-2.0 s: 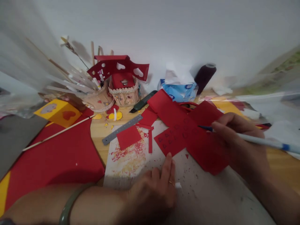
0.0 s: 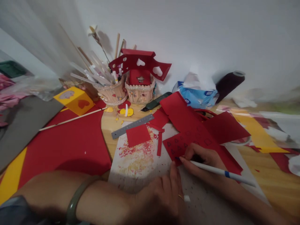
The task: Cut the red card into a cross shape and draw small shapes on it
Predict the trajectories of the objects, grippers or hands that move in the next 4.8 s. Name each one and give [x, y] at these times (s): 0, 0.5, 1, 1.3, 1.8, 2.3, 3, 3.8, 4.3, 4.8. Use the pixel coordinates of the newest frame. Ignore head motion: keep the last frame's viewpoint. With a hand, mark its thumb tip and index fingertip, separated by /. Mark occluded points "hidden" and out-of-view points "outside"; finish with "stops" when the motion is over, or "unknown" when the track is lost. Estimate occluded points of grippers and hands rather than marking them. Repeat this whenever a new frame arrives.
white marker pen with blue band: [215, 170] [217, 170] [219, 172] [218, 171] [224, 167] [227, 165] [220, 169] [220, 170] [219, 170] [217, 168]
right hand: [181, 157]/[189, 167] [182, 157]/[191, 166] [184, 158]/[195, 168] [182, 160]/[192, 170] [188, 155]/[198, 164] [189, 151]/[199, 160] [185, 156]/[193, 164] [185, 155]/[193, 165] [183, 156]/[193, 167] [183, 153]/[191, 162]

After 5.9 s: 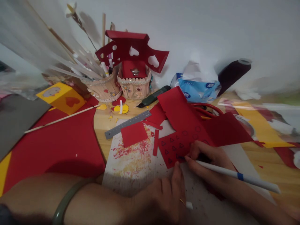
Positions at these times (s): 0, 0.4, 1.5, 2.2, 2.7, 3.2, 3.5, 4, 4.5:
white marker pen with blue band: [227, 172] [238, 154] [229, 162] [230, 162] [234, 163] [231, 163] [234, 161] [250, 150] [267, 139]
cross-shaped red card: [198, 133] [198, 133] [198, 133] [198, 133] [198, 133] [198, 133] [198, 133] [198, 133] [199, 139]
small white pen cap: [189, 205] [189, 205] [199, 205] [199, 206] [199, 206] [199, 206] [198, 206] [194, 199] [191, 195]
left hand: [180, 190]/[182, 172] [178, 195]/[181, 173] [186, 191]/[183, 180] [184, 190]/[184, 179] [185, 191]/[184, 178] [184, 190]/[183, 179] [185, 190]/[184, 178] [182, 188]/[182, 173] [185, 198]/[186, 178]
right hand: [186, 155]/[196, 166] [195, 144]/[208, 155] [191, 148]/[202, 157] [192, 148]/[203, 158] [196, 149]/[208, 159] [194, 150]/[206, 161] [197, 149]/[209, 158] unknown

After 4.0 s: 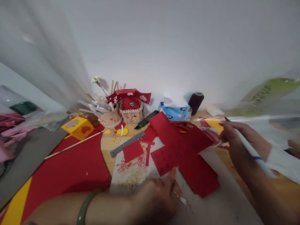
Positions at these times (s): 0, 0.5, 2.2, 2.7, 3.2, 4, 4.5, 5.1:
white marker pen with blue band: [210, 151] [218, 143] hidden hidden hidden [208, 152] [190, 152] [193, 162]
cross-shaped red card: [180, 146] [180, 148] hidden hidden [173, 170] [162, 150] [163, 149] [162, 145]
small white pen cap: [183, 201] [181, 200] [179, 194] [187, 211] [166, 214] [186, 221] [180, 207] hidden
left hand: [172, 192]/[173, 181] [177, 202]/[176, 185] [175, 199]/[176, 185] [180, 209]/[185, 187] [163, 213]/[165, 196] [178, 211]/[179, 190] [176, 200]/[175, 185] [177, 199]/[172, 188]

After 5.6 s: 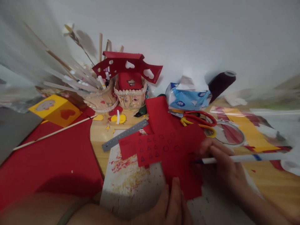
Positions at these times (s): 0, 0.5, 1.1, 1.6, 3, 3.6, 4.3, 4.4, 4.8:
white marker pen with blue band: [240, 158] [262, 163] [228, 176] [222, 175] [224, 184] [228, 180] [229, 178] [230, 175] [229, 172]
small white pen cap: hidden [193, 223] [194, 215] hidden hidden hidden hidden hidden hidden
left hand: [190, 216]/[180, 196] [184, 206]/[183, 189] [185, 197]/[182, 186] [183, 191]/[180, 185] [183, 193]/[180, 188] [184, 197]/[178, 188] [183, 195]/[179, 187] [182, 194]/[179, 187] [181, 191]/[179, 187]
right hand: [202, 141]/[203, 158] [210, 146]/[215, 158] [187, 160]/[197, 169] [185, 159]/[192, 168] [182, 164]/[193, 174] [187, 159]/[197, 168] [186, 159]/[194, 169] [187, 156]/[195, 170] [190, 153]/[195, 165]

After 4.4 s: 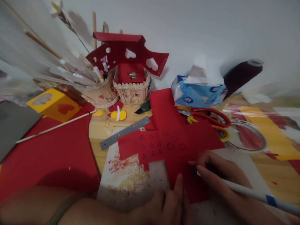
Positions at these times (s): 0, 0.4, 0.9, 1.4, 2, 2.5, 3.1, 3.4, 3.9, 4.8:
white marker pen with blue band: [248, 192] [247, 188] [241, 188] [238, 185] [243, 184] [241, 187] [244, 187] [249, 188] [248, 183] [255, 182]
left hand: [185, 202]/[181, 194] [184, 199]/[181, 194] [183, 201]/[182, 192] [186, 209]/[184, 193] [187, 216]/[185, 194] [188, 217]/[185, 194] [187, 214]/[186, 194] [188, 214]/[187, 195] [188, 215]/[187, 195] [187, 216]/[194, 200]
right hand: [193, 162]/[201, 178] [196, 159]/[202, 172] [194, 160]/[201, 171] [194, 159]/[197, 168] [196, 155]/[199, 167] [194, 159]/[198, 170] [193, 162]/[200, 169] [197, 161]/[208, 171] [195, 157]/[207, 171] [198, 154]/[212, 169]

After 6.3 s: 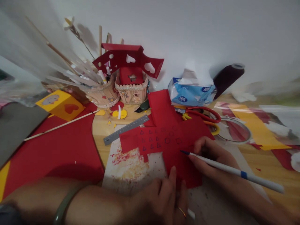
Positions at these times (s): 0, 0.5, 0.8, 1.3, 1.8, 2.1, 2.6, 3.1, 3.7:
white marker pen with blue band: [230, 169] [230, 164] [234, 168] [222, 176] [218, 175] [220, 174] [221, 173] [220, 170] [219, 174]
left hand: [182, 200]/[185, 183] [182, 196]/[187, 184] [181, 195]/[185, 185] [182, 197]/[184, 185] [182, 197]/[185, 185] [182, 195]/[183, 184] [182, 193]/[180, 184] [180, 185]/[178, 184] [179, 191]/[178, 186]
right hand: [188, 152]/[196, 157] [190, 147]/[196, 159] [190, 148]/[195, 162] [180, 157]/[192, 167] [178, 157]/[190, 166] [181, 154]/[192, 163] [180, 156]/[193, 165] [178, 154]/[186, 165] [179, 157]/[190, 166]

